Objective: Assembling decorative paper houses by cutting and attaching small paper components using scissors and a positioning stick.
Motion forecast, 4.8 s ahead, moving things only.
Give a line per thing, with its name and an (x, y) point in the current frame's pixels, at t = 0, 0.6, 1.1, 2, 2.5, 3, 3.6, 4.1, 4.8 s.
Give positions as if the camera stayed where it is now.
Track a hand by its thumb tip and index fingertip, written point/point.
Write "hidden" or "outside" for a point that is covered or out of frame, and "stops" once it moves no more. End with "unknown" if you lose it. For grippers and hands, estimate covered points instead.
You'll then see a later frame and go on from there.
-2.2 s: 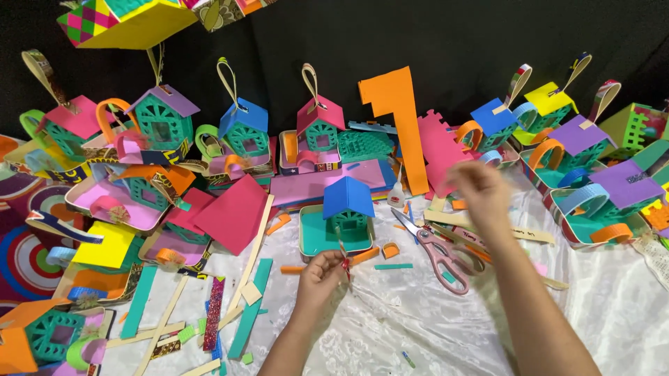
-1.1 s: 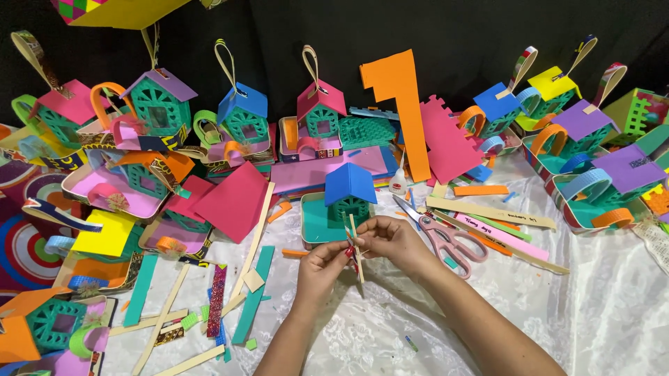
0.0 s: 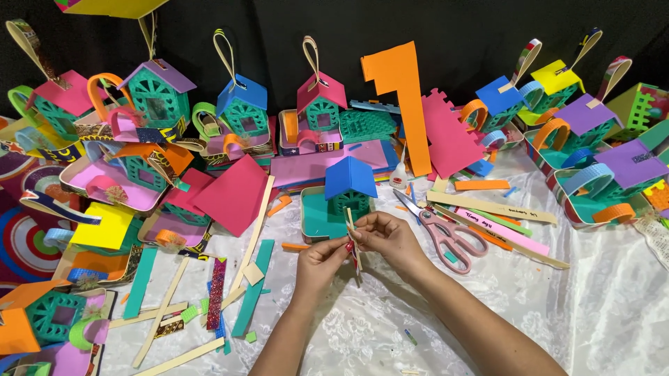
pink-handled scissors: (436, 227) (436, 227) (436, 227) (442, 227) (423, 207) (381, 216) (404, 238) (403, 238) (399, 236)
thin patterned paper strip: (354, 251) (353, 249) (344, 243) (318, 232) (359, 261) (363, 266) stops
thin beige measuring stick: (353, 240) (353, 239) (339, 232) (316, 229) (347, 250) (351, 245) (346, 242) stops
left hand: (350, 247)/(349, 235) (354, 250)/(351, 237) (353, 248)/(348, 237) (324, 231)/(319, 223) (346, 254)/(349, 251) stops
right hand: (352, 233)/(354, 224) (351, 237)/(354, 225) (359, 240)/(361, 225) (448, 244)/(457, 229) (419, 231)/(418, 216) (375, 237)/(376, 218) (402, 260)/(394, 228) stops

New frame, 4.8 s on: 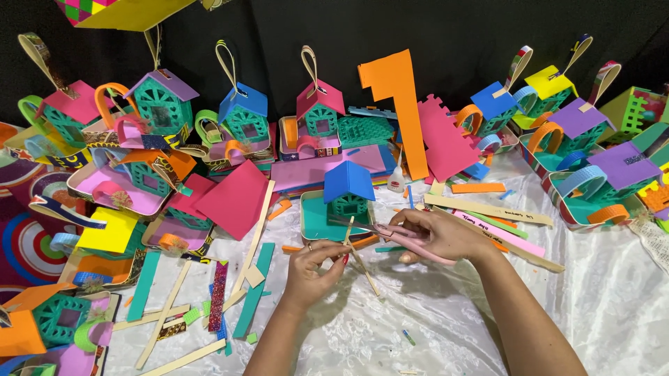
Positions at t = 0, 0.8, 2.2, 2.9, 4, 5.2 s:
pink-handled scissors: (397, 237) (398, 237) (404, 217) (394, 217) (386, 211) (371, 224)
thin patterned paper strip: (363, 267) (362, 266) (347, 231) (325, 230) (353, 236) (341, 228)
thin beige measuring stick: (346, 239) (346, 237) hidden (457, 191) stops
left hand: (345, 259)/(350, 250) (342, 259)/(348, 251) (351, 250)/(353, 231) (328, 237)/(324, 230) (336, 246)/(333, 233) (327, 220)/(338, 221)
right hand: (399, 261)/(394, 231) (400, 261)/(394, 232) (393, 214)/(392, 213) (387, 209)/(382, 205) (375, 232)/(380, 208) (358, 242)/(363, 217)

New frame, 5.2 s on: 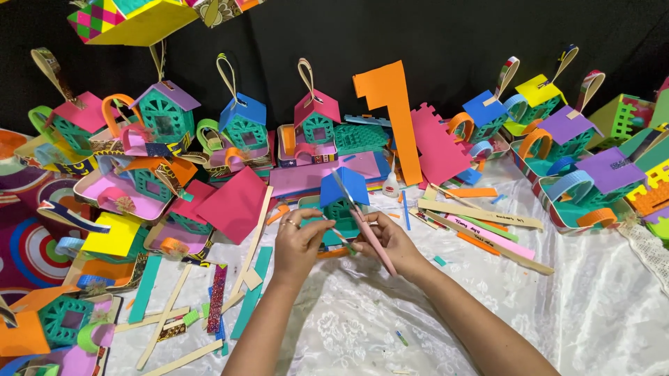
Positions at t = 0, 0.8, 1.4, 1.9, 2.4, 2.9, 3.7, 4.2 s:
thin patterned paper strip: (337, 232) (348, 223) (308, 177) (315, 179) stops
left hand: (323, 224)/(333, 225) (352, 241)/(350, 227) (317, 193)/(313, 184) (323, 195)/(320, 186) (325, 194)/(320, 186) (334, 202)/(333, 198) stops
right hand: (353, 245)/(358, 221) (356, 248)/(362, 224) (352, 262)/(352, 232) (354, 255)/(355, 231) stops

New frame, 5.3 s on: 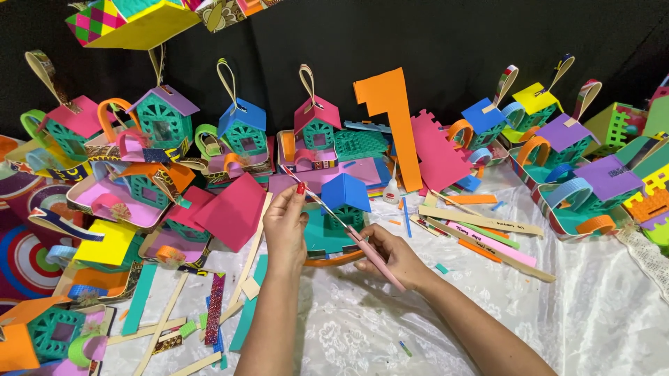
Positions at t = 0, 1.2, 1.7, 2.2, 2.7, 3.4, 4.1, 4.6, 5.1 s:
pink-handled scissors: (362, 243) (361, 241) (362, 239) (365, 234) stops
thin patterned paper strip: (304, 189) (308, 187) (310, 188) (317, 184) (323, 187) (319, 188) (326, 190) (322, 189) (330, 191)
left hand: (306, 189)/(306, 183) (308, 190)/(310, 185) (309, 190)/(309, 185) (323, 199)/(323, 196) (332, 202)/(333, 199) (324, 199)/(324, 195) (331, 201)/(333, 198) (325, 200)/(327, 196) (332, 198)/(334, 194)
right hand: (355, 263)/(358, 242) (355, 264)/(360, 241) (355, 263)/(361, 241) (355, 259)/(363, 235) (355, 258)/(365, 232) (353, 257)/(367, 233) (355, 256)/(370, 231) stops

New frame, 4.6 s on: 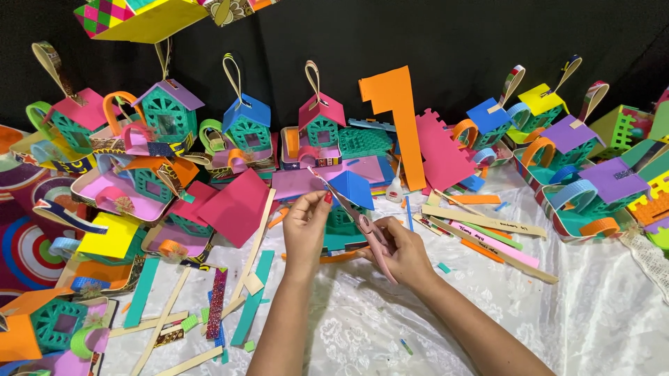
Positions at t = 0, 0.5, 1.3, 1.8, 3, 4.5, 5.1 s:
thin patterned paper strip: (325, 186) (333, 188) (331, 191) (327, 193) (329, 195) (331, 197) (341, 209)
right hand: (357, 252)/(372, 230) (358, 251)/(374, 227) (361, 252)/(375, 226) (361, 250)/(377, 224) (365, 248)/(381, 223) (362, 250)/(378, 225) (368, 244)/(384, 219)

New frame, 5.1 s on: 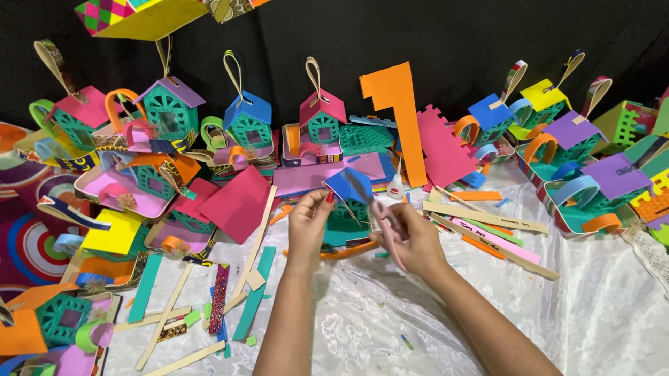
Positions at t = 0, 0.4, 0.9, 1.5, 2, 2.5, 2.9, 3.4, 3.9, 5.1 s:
pink-handled scissors: (383, 221) (419, 209) (430, 223) (444, 235) (444, 235) (444, 235) (444, 235) (444, 235) (444, 235) (427, 228)
thin patterned paper strip: (343, 205) (321, 204) (324, 218) (344, 226) (344, 223) (360, 235) (368, 231) (372, 225) (376, 220) (351, 226)
left hand: (333, 197)/(334, 195) (313, 197)/(313, 193) (322, 212)/(321, 200) (334, 235)/(339, 222) (334, 235)/(336, 222) (349, 246)/(355, 228) (361, 239)/(365, 229) (365, 234)/(367, 215) (363, 238)/(375, 212) (350, 220)/(350, 213)
right hand: (370, 240)/(386, 215) (409, 221)/(429, 209) (438, 236)/(436, 220) (381, 230)/(381, 223) (442, 202)/(445, 188) (379, 230)/(370, 224) (373, 232)/(370, 227) (375, 233)/(374, 226) (378, 224)/(378, 218) (445, 250)/(447, 240)

